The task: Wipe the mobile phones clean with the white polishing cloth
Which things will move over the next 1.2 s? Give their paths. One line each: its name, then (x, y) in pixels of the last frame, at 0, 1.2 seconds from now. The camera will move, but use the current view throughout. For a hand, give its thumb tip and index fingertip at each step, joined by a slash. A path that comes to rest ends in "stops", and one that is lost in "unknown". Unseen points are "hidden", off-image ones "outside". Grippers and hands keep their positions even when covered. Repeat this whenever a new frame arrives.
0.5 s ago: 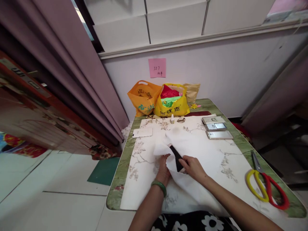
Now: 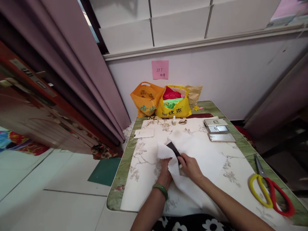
white smartphone with black screen: (175, 153) (186, 155)
white polishing cloth: (179, 172) (187, 171)
left hand: (173, 158)/(173, 158) (177, 153)/(175, 152)
right hand: (179, 157)/(181, 163) (193, 151)/(191, 153)

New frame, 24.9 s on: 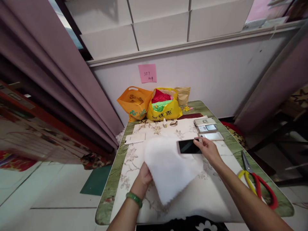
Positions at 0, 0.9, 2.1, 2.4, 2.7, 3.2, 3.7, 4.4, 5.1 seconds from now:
white smartphone with black screen: (190, 146) (169, 168) (176, 169) (176, 169) (176, 169) (176, 168) (177, 168) (164, 166) (162, 170)
white polishing cloth: (169, 167) (166, 181) (174, 182) (171, 181) (170, 182) (168, 187) (169, 183) (165, 187) (166, 184)
left hand: (153, 154)/(161, 156) (142, 177)/(138, 168) (165, 172)/(161, 158) (155, 157)/(154, 148) (156, 156)/(151, 147) (160, 169)/(162, 159) (167, 176)/(169, 162) (165, 178)/(154, 168) (163, 177)/(156, 171)
right hand: (195, 140)/(196, 141) (176, 159)/(179, 164) (187, 147)/(194, 154) (186, 146)/(188, 148) (193, 144)/(193, 142) (175, 173)/(175, 167) (186, 146)/(186, 146) (170, 164)/(169, 162) (161, 164)/(161, 163)

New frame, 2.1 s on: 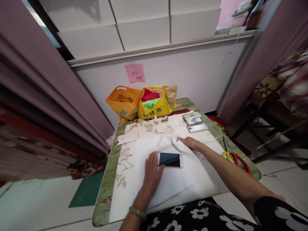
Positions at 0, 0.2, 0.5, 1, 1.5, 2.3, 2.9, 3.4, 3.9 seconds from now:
white smartphone with black screen: (170, 160) (170, 160) (170, 160) (170, 159) (170, 159) (158, 159) (157, 163) (158, 159) (158, 157)
white polishing cloth: (168, 171) (166, 172) (165, 171) (163, 176) (164, 173) (161, 176) (162, 175) (163, 174) (163, 171)
left hand: (160, 164)/(155, 152) (149, 152)/(147, 144) (150, 151)/(145, 143) (155, 162)/(156, 152) (162, 167)/(163, 154) (161, 170)/(149, 162) (158, 169)/(151, 165) stops
right hand: (178, 139)/(184, 144) (177, 137)/(179, 139) (183, 134)/(183, 133) (169, 162)/(169, 157) (176, 137)/(177, 138) (164, 155)/(163, 154) (156, 158)/(156, 157) (159, 150)/(159, 150) (161, 143)/(162, 143)

